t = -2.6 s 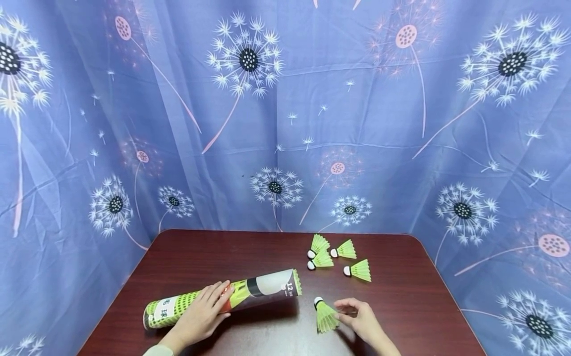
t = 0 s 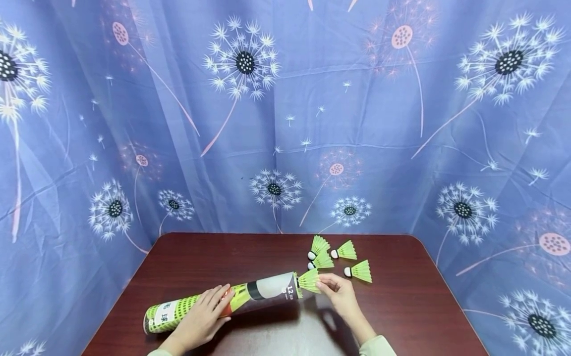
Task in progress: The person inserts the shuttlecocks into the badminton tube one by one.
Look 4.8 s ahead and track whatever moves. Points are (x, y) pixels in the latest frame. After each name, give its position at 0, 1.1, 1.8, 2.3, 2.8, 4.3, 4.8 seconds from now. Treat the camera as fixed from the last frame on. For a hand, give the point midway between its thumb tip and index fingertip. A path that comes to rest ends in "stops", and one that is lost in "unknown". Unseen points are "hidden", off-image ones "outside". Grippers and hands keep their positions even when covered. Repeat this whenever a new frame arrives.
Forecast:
right hand: (319, 282) (305, 286) (300, 290) (304, 290) (330, 276) (372, 271) (369, 275)

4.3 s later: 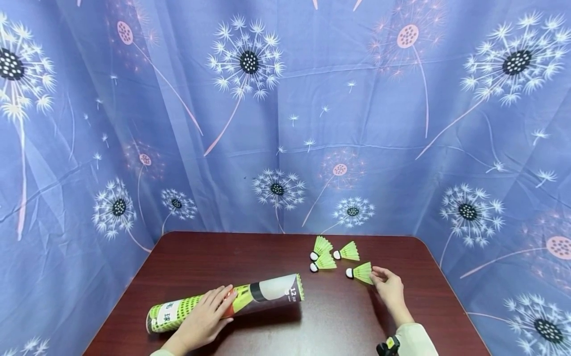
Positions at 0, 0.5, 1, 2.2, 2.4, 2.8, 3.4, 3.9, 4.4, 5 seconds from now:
yellow-green shuttlecock: (360, 273) (360, 274) (360, 276) (323, 277) (318, 280) (311, 282) (306, 287) (303, 289) hidden hidden
right hand: (375, 272) (372, 276) (372, 278) (338, 278) (332, 281) (321, 283) (311, 288) (305, 291) stops

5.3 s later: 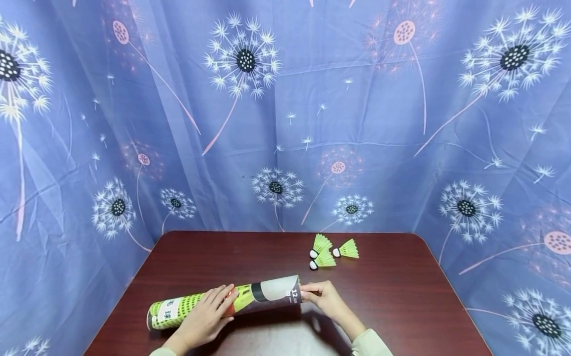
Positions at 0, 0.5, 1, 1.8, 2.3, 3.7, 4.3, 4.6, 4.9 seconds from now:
yellow-green shuttlecock: (323, 260) (323, 260) (323, 260) (322, 261) (322, 263) (309, 271) (297, 277) stops
right hand: (302, 293) (310, 284) (336, 257) (335, 259) (334, 265) (323, 273) (305, 281) stops

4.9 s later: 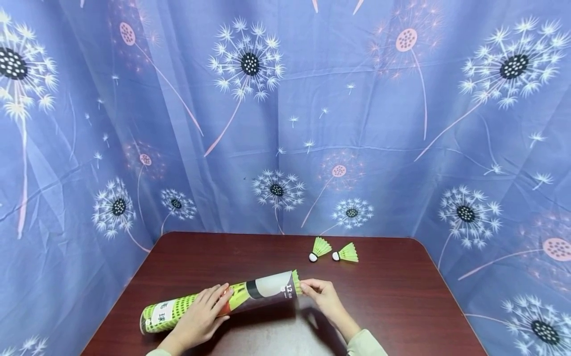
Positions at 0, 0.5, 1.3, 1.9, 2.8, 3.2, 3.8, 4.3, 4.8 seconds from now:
yellow-green shuttlecock: (346, 253) (346, 253) (346, 253) (346, 253) (345, 254) (344, 256) (348, 256) (341, 263) (319, 276)
right hand: (302, 286) (297, 289) (307, 280) (350, 252) (359, 252) (356, 256) (359, 258) (353, 264) (333, 277)

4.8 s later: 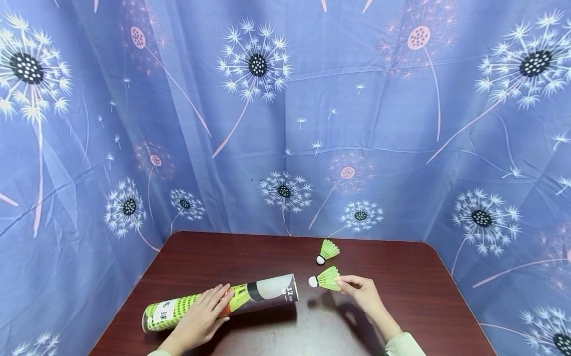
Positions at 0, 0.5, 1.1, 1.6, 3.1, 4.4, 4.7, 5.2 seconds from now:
yellow-green shuttlecock: (326, 280) (312, 286) (306, 286) (303, 289) hidden hidden hidden hidden
right hand: (341, 281) (324, 288) (315, 291) (312, 294) (307, 297) (345, 246) (343, 246) (340, 252)

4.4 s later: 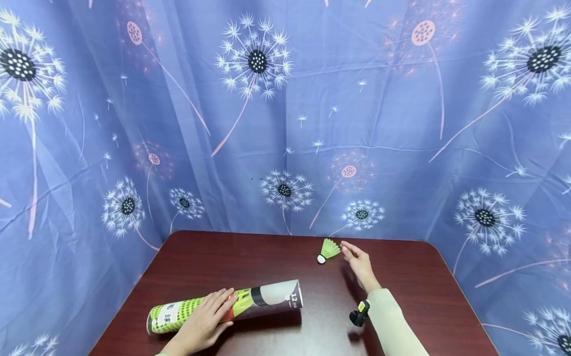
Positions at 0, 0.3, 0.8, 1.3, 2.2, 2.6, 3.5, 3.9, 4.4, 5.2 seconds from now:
yellow-green shuttlecock: (328, 250) (328, 250) (326, 252) (325, 257) (321, 260) (317, 268) (305, 284) (303, 285) (301, 286) hidden
right hand: (346, 245) (344, 245) (341, 252) (339, 259) (335, 264) (333, 273) (314, 291) (311, 294) (307, 294) (302, 294)

